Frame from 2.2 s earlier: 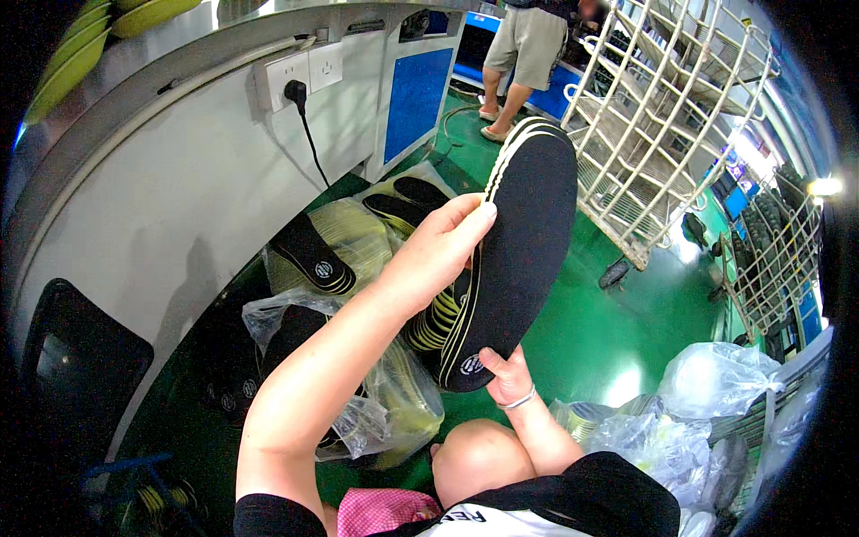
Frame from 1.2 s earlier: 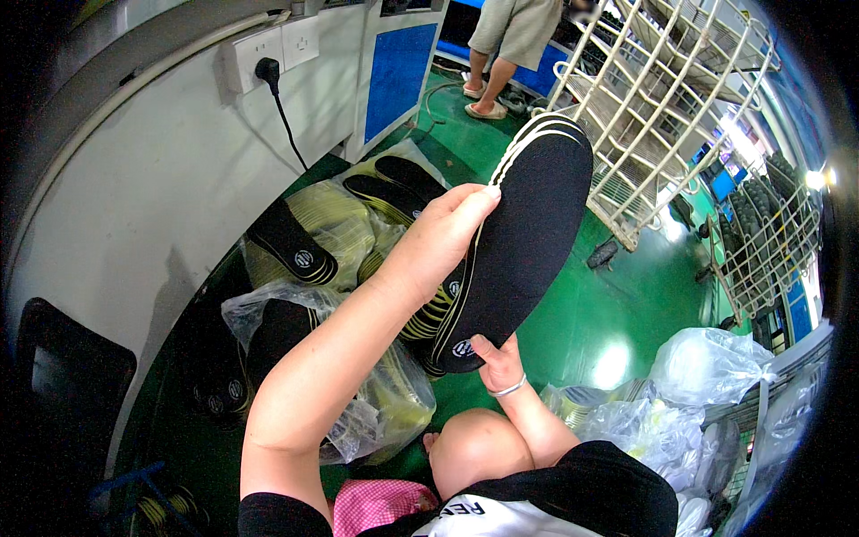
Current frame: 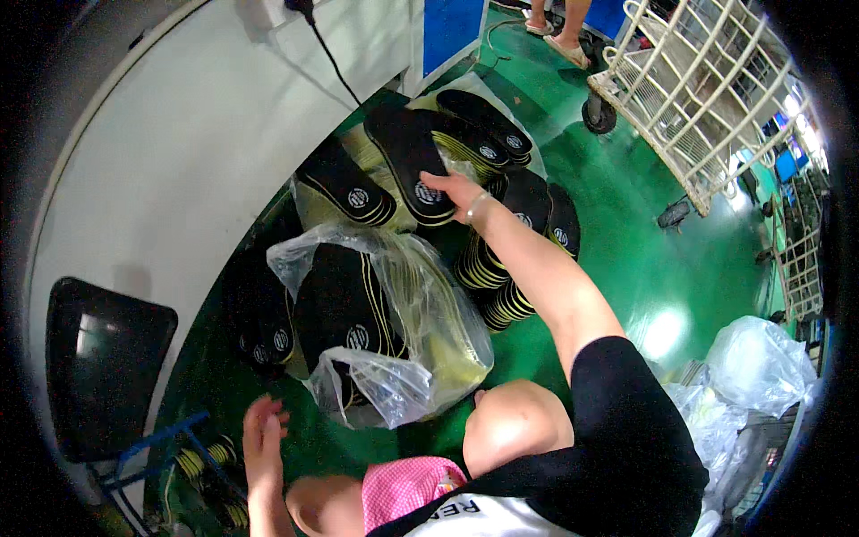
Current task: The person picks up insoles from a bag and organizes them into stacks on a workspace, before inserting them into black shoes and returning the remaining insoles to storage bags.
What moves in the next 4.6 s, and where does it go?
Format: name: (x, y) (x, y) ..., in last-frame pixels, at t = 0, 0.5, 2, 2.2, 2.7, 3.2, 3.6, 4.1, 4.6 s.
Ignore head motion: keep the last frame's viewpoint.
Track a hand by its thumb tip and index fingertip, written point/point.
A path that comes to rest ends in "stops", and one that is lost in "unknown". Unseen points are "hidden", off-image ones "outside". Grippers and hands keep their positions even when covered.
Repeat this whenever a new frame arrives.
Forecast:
stack of black insoles with yellow edges: (409, 161) (376, 163) (341, 213) hidden hidden hidden hidden hidden hidden
left hand: (270, 417)/(265, 400) (285, 461)/(270, 445) outside/(303, 521) outside/(318, 533) outside outside outside/(332, 527) outside outside
right hand: (424, 172)/(427, 172) (384, 177)/(396, 178) (496, 426)/(475, 428) (492, 410)/(477, 417) (441, 421)/(425, 431) (477, 405)/(461, 420) (527, 404)/(507, 410) (514, 347)/(492, 355) outside

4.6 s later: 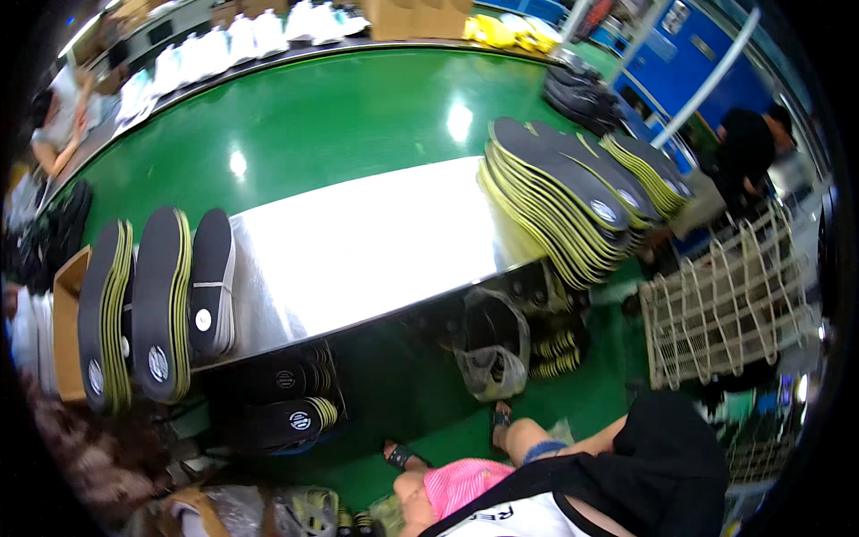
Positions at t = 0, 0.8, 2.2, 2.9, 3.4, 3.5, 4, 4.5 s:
left hand: (422, 484)/(416, 484) outside outside (361, 515)/(383, 523) (368, 512)/(385, 519) (370, 514)/(380, 517) (371, 514)/(369, 514) (372, 518)/(373, 520)
right hand: (536, 458)/(527, 453) (559, 406)/(565, 415) (338, 498)/(350, 491) (382, 463)/(377, 460) (385, 459)/(381, 458) stops

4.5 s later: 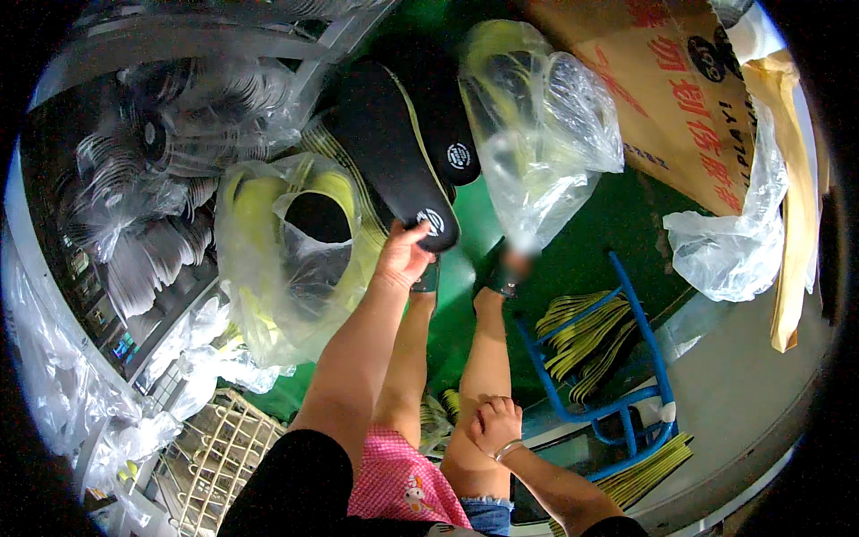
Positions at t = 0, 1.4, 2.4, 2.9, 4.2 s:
clear plastic bag of yellow and black insoles: (293, 252) (293, 252) (292, 294) (244, 332) (279, 324)
left hand: (425, 223)/(418, 202) (326, 313)/(275, 299) (221, 292)/(222, 281) (217, 319)/(192, 311) (292, 386)/(301, 368)
right hand: (478, 421)/(481, 409) (483, 415)/(491, 397) (395, 311)/(381, 304) (310, 343)/(322, 331) (368, 338)/(346, 293)

